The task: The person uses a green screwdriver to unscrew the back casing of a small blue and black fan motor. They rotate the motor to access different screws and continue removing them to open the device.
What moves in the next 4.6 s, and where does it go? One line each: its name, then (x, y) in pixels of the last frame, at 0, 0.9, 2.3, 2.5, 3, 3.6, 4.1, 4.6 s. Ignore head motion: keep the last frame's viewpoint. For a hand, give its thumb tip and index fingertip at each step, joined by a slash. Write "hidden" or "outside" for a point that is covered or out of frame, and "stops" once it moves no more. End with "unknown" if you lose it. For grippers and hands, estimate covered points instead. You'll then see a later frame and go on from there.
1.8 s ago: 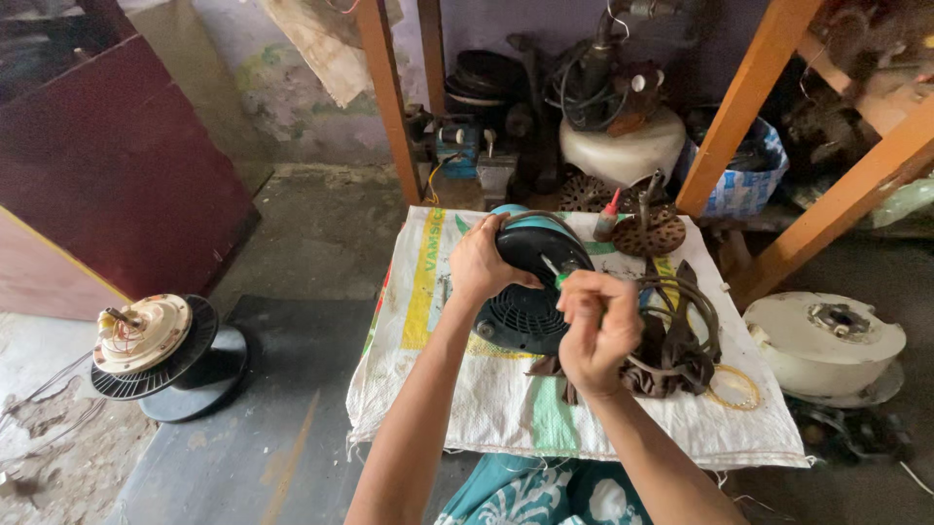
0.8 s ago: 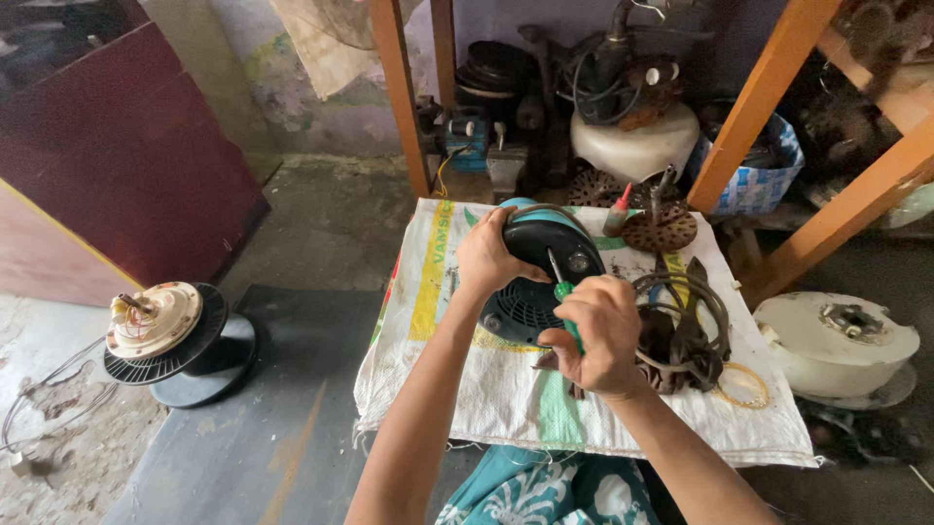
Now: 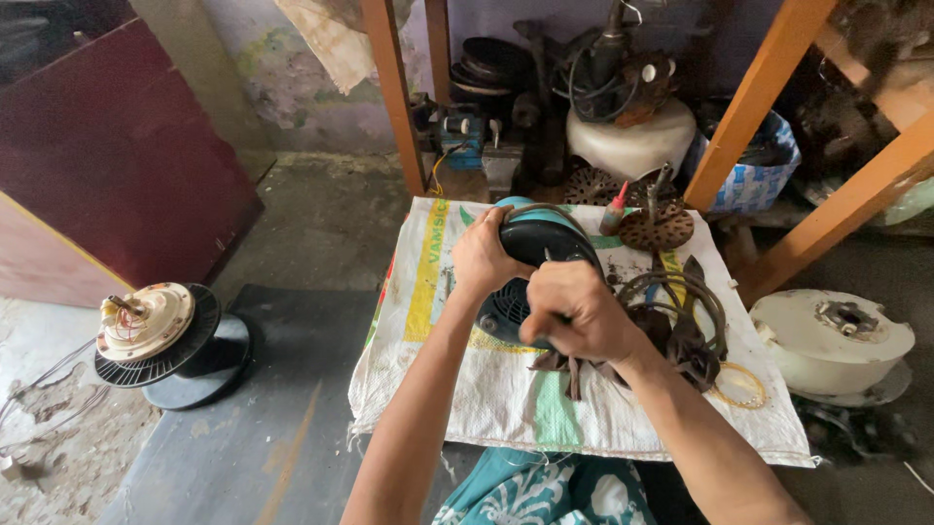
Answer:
green screwdriver: (555, 299) (563, 295) (573, 284) (570, 283) (576, 275) (542, 282) (577, 287) (577, 281)
right hand: (525, 336)/(557, 320) (533, 309)/(573, 311) (547, 300)/(557, 272) (535, 316)/(579, 281) (555, 261)/(561, 265) (497, 339)/(521, 329) (549, 299)/(595, 287) (552, 287)/(590, 275)

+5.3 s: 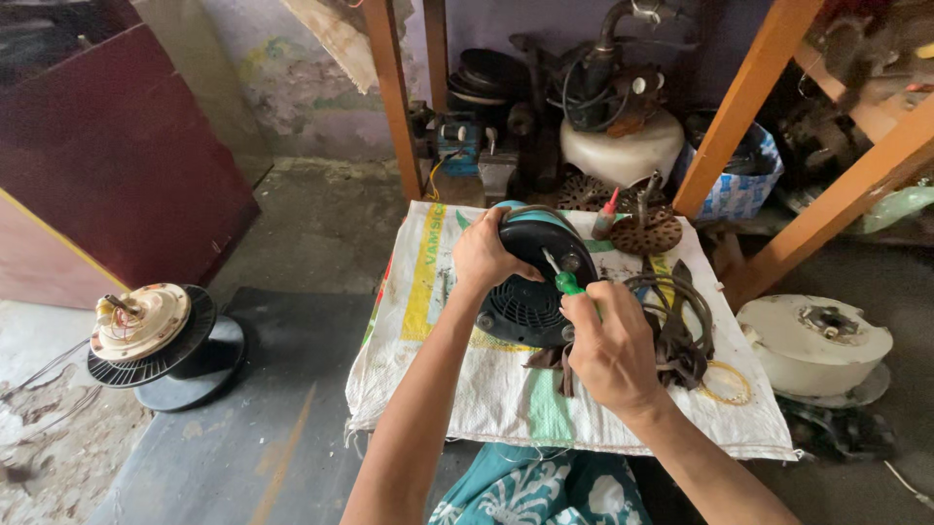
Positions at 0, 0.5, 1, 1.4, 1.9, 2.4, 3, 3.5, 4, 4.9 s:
right hand: (569, 309)/(571, 302) (558, 300)/(580, 296) (551, 300)/(574, 274) (556, 298)/(577, 295) (549, 303)/(587, 262) (574, 308)/(568, 292) (562, 303)/(577, 290) (562, 302)/(593, 275) (556, 307)/(582, 274) (577, 306)/(579, 294)

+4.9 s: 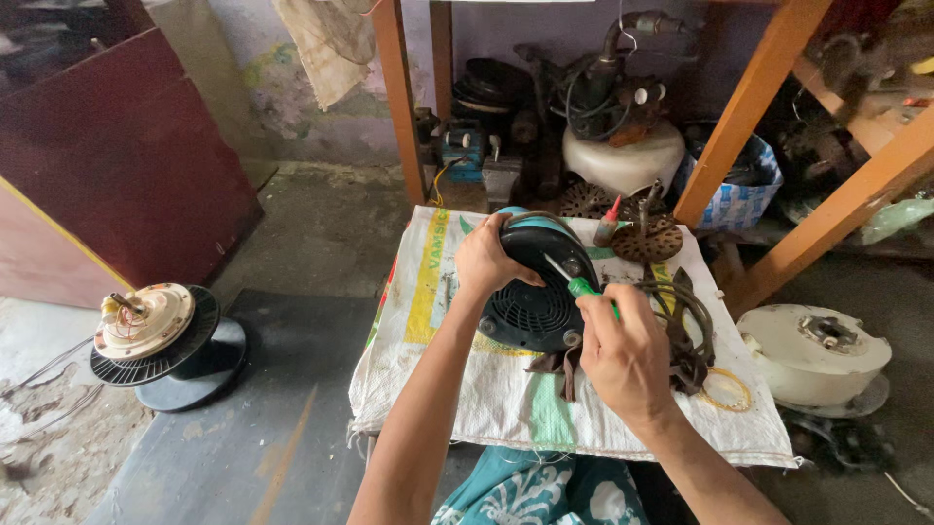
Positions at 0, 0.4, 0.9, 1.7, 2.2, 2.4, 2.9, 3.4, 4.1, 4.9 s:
right hand: (580, 311)/(583, 299) (575, 306)/(603, 284) (588, 310)/(589, 283) (579, 306)/(599, 285) (588, 310)/(595, 297) (591, 313)/(599, 301) (590, 311)/(598, 302) (581, 306)/(599, 295) (581, 293)/(599, 285) (568, 302)/(569, 289)

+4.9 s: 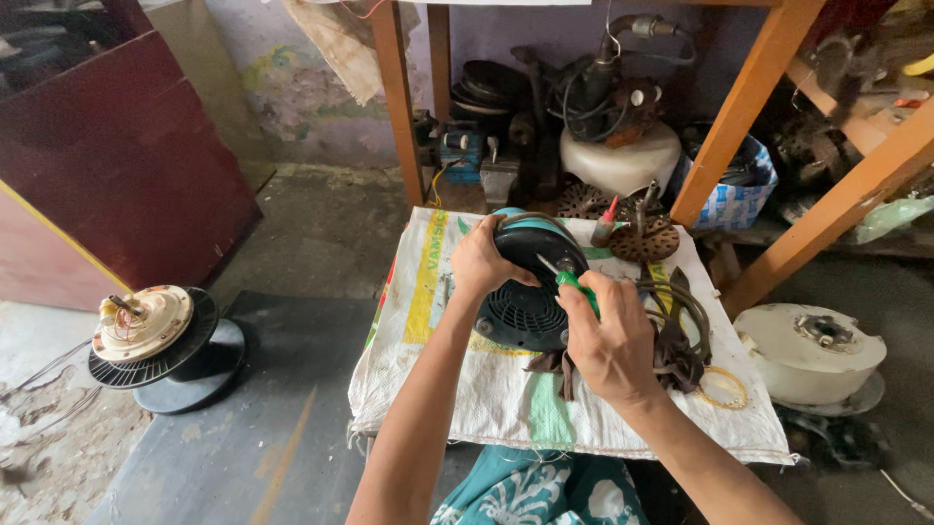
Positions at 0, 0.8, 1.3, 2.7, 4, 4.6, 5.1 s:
right hand: (565, 301)/(566, 289) (572, 301)/(582, 291) (578, 301)/(586, 280) (580, 311)/(585, 293) stops

